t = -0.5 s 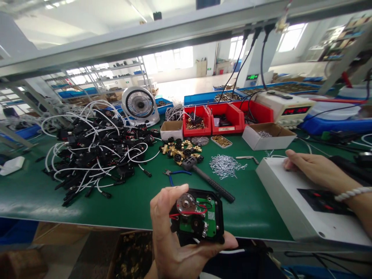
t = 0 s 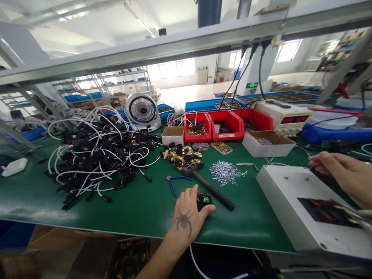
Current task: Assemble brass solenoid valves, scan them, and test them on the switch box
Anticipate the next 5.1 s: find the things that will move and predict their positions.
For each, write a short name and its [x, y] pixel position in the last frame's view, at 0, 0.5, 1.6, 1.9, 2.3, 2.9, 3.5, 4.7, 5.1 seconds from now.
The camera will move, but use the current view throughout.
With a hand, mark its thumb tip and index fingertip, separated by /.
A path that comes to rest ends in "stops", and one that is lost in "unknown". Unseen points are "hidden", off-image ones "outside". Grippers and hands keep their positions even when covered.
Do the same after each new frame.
black valve actuator with white cable: [202, 201] [196, 203] [199, 205] [199, 202] [210, 200] [216, 209] [219, 202] [205, 207] [208, 209]
brass valve body with black collar: hidden hidden [243, 239] [252, 242] [235, 244] [232, 242] [231, 229] [214, 226] [218, 232]
left hand: [209, 202]/[196, 185] [182, 166]/[180, 162] [208, 209]/[201, 189] [208, 200]/[204, 186] [197, 189]/[207, 181] [217, 214]/[213, 184] [225, 228]/[210, 190] [212, 227]/[199, 197] [216, 233]/[204, 198]

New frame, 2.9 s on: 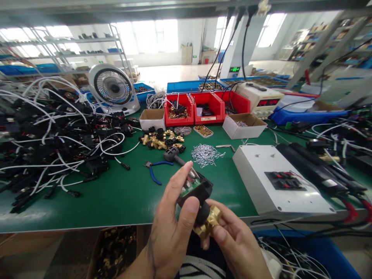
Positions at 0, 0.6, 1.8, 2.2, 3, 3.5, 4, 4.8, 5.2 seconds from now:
black valve actuator with white cable: [195, 190] [198, 183] [186, 188] [189, 190] [193, 192] [195, 194] [180, 183] [185, 188] [185, 187]
brass valve body with black collar: [208, 219] [207, 207] [192, 206] [196, 211] [199, 218] [199, 220] [184, 195] [188, 201] [189, 201]
dark rubber mallet: [178, 160] [178, 160] [178, 160] [178, 160] [178, 160] [178, 160] [180, 161] [202, 178] [202, 187]
small silver metal pin: hidden hidden hidden [201, 188] [196, 201] [191, 202] hidden hidden hidden
left hand: [193, 196]/[190, 166] [202, 206]/[188, 172] [190, 207]/[179, 180] [194, 212]/[183, 181] [197, 218]/[182, 179] [197, 220]/[184, 180] [186, 198]/[173, 175] [191, 203]/[178, 176] [191, 204]/[179, 177]
right hand: [214, 225]/[202, 203] [215, 202]/[202, 193] [208, 166]/[203, 164] [208, 184]/[205, 184] [202, 198]/[206, 207] [194, 197]/[202, 212] [190, 170]/[190, 161] [229, 187]/[240, 202] [225, 197]/[243, 213]

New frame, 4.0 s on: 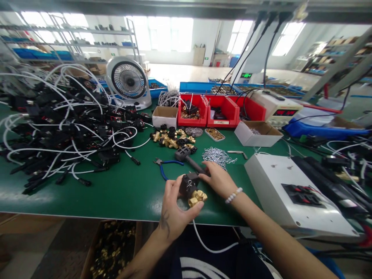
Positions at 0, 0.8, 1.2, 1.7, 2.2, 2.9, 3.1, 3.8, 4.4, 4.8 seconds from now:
black valve actuator with white cable: [189, 184] [193, 190] [194, 189] [197, 187] [198, 187] [197, 188] [199, 187] [197, 192] [201, 189] [201, 186]
brass valve body with black collar: [197, 198] [201, 205] [203, 205] [204, 202] [205, 203] [205, 205] [207, 203] [204, 201] [206, 200] [208, 201]
dark rubber mallet: [192, 162] [224, 183] [223, 193] [267, 175] [248, 184] [225, 195] [261, 188] [204, 186] [213, 178] [244, 192]
left hand: [199, 201]/[186, 176] [204, 207]/[193, 178] [204, 208]/[194, 179] [205, 207]/[194, 178] [205, 208]/[196, 179] [207, 206]/[198, 177] [207, 206]/[197, 177] [203, 203]/[195, 185] [206, 204]/[197, 188] [208, 203]/[197, 176]
right hand: [202, 172]/[202, 163] [256, 197]/[262, 213] [249, 206]/[264, 225] [266, 194]/[269, 222] unknown

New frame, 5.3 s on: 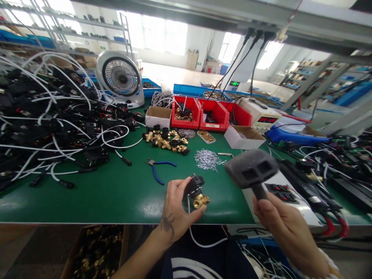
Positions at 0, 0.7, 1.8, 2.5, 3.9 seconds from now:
black valve actuator with white cable: [194, 186] [195, 187] [194, 199] [196, 192] [193, 188]
dark rubber mallet: [242, 189] [255, 184] [208, 182] [210, 184] [219, 197]
left hand: [199, 205]/[191, 179] [200, 204]/[191, 178] [203, 209]/[197, 198] [202, 206]/[193, 196] [200, 206]/[192, 196]

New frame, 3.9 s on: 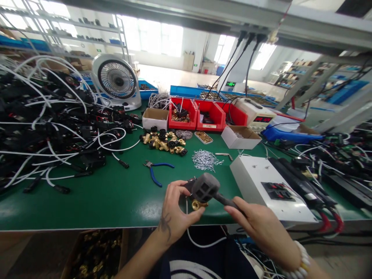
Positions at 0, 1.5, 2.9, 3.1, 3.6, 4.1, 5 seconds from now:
black valve actuator with white cable: [191, 188] [193, 189] [191, 190] [179, 188] [219, 196] [234, 200] [224, 202]
brass valve body with black collar: [198, 205] [199, 203] [198, 202] [189, 203] [230, 229] [246, 237] [236, 237]
dark rubber mallet: [217, 196] [232, 194] [219, 186] [207, 183] [207, 178] stops
left hand: [198, 206]/[190, 196] [199, 205]/[188, 192] [196, 204]/[185, 193] [189, 205]/[175, 195] [227, 228]/[220, 207] [225, 219]/[233, 218] [219, 199]/[213, 184]
right hand: [232, 207]/[240, 217] [232, 204]/[240, 215] [223, 198]/[229, 209] [214, 196]/[212, 193] [235, 209]/[221, 176] [252, 217]/[241, 182] [245, 215]/[230, 185]

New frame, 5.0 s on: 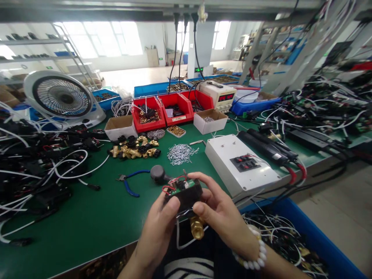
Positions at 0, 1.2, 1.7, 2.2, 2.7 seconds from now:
black valve actuator with white cable: [184, 195] [191, 208] [192, 206] [193, 216] [187, 200]
brass valve body with black collar: [196, 226] [207, 248] [202, 248] [209, 250] [202, 232]
left hand: [177, 194]/[178, 179] [181, 204]/[193, 194] [176, 200]/[199, 204] [203, 226]/[192, 199] [174, 200]/[186, 192]
right hand: [195, 203]/[188, 176] [215, 141]/[219, 143] [216, 140]/[220, 143] [217, 138]/[223, 145] [216, 138]/[223, 145]

